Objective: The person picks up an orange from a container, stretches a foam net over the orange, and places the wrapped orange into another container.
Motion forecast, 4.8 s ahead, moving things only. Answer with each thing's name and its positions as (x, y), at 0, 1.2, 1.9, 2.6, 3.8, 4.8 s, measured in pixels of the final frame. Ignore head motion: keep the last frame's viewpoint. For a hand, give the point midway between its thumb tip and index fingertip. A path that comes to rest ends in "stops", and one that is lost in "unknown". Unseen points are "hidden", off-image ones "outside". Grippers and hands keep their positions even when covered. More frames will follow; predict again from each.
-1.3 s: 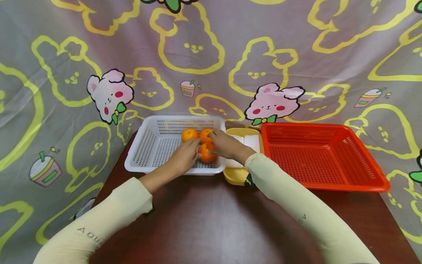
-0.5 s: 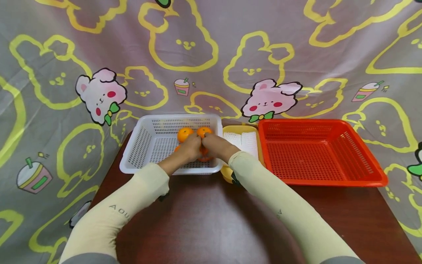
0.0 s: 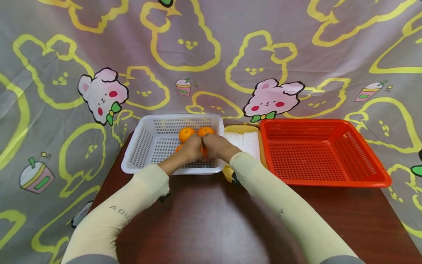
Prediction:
orange: (204, 152) (230, 163) (240, 192) (243, 202) stops
left hand: (204, 151) (229, 162) (239, 193) (242, 203) stops
right hand: (203, 152) (235, 163) (247, 194) (250, 203) (248, 205) (244, 172)

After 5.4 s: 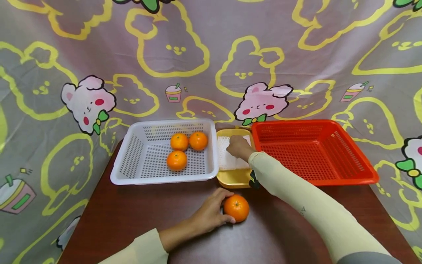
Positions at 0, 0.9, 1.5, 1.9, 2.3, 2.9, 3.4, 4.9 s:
white foam net: (226, 154) (226, 148) (235, 144) (239, 156) (240, 171) (242, 187) (240, 190) (244, 191)
left hand: (235, 208) (236, 208) (235, 208) (235, 208) (235, 208) (235, 200) (232, 190) (236, 185)
right hand: (232, 151) (231, 144) (242, 140) (248, 152) (249, 168) (252, 186) (249, 191) (240, 186)

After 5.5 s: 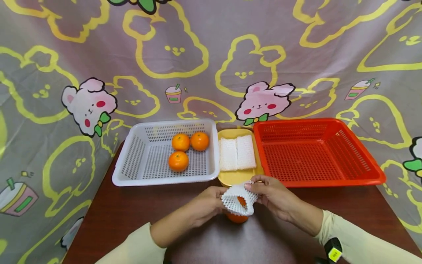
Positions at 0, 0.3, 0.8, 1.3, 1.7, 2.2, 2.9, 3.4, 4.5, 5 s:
orange: (237, 212) (237, 212) (237, 212) (237, 212) (237, 208) (236, 207) (238, 202) (235, 201) (241, 183) (242, 180)
white foam net: (239, 199) (239, 195) (238, 201) (238, 209) (237, 210) (236, 210) (238, 205) (236, 204) (242, 184) (242, 182)
left hand: (237, 202) (230, 190) (224, 184) (224, 196) (222, 199) (223, 198) (225, 192) (230, 188) (237, 181) (237, 180)
right hand: (247, 186) (248, 190) (248, 192) (250, 197) (249, 199) (248, 194) (248, 193) (248, 196) (247, 181) (249, 179)

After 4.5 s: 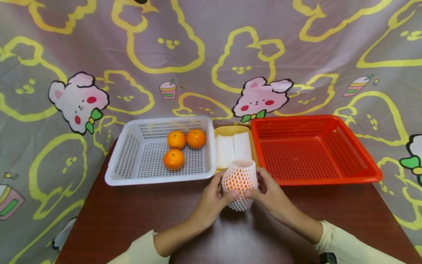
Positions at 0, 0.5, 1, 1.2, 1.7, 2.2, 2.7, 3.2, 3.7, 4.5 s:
orange: (239, 183) (240, 181) (239, 179) (240, 180) (246, 178) (279, 135) (274, 134) (271, 137) stops
white foam net: (239, 184) (240, 181) (239, 179) (240, 180) (246, 178) (276, 134) (270, 133) (268, 137) (267, 140) (269, 140)
left hand: (235, 181) (234, 180) (233, 178) (234, 180) (238, 177) (252, 180) (266, 166) (268, 174) (267, 173) unknown
right hand: (245, 181) (247, 178) (247, 177) (246, 179) (249, 177) (277, 136) (274, 133) (270, 137) stops

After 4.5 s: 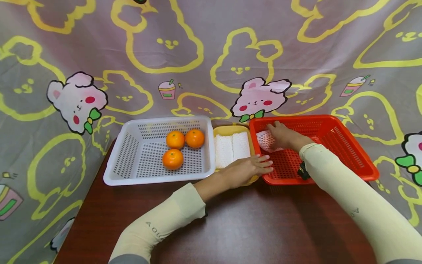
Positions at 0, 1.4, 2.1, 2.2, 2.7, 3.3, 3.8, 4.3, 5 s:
orange: (173, 159) (172, 159) (170, 155) (170, 153) (190, 145) (222, 159) (236, 186) (236, 204) (235, 202)
right hand: (269, 138) (178, 152) (171, 154) (173, 153) (192, 145) (228, 161) (242, 188) (241, 206) (239, 204)

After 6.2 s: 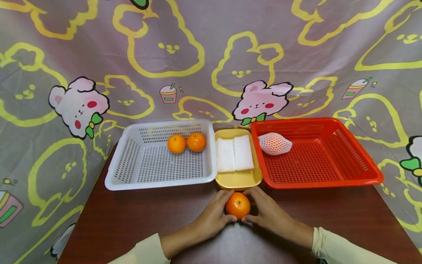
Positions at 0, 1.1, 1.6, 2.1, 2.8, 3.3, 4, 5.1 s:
white foam net: (226, 155) (225, 157) (224, 155) (224, 152) (224, 149) (231, 147) (240, 171) (234, 183)
left hand: (236, 204) (235, 204) (236, 204) (237, 204) (236, 206) (235, 205) (227, 172) (228, 176)
right hand: (242, 208) (229, 151) (226, 153) (227, 149) (226, 146) (232, 143) (237, 168) (239, 180)

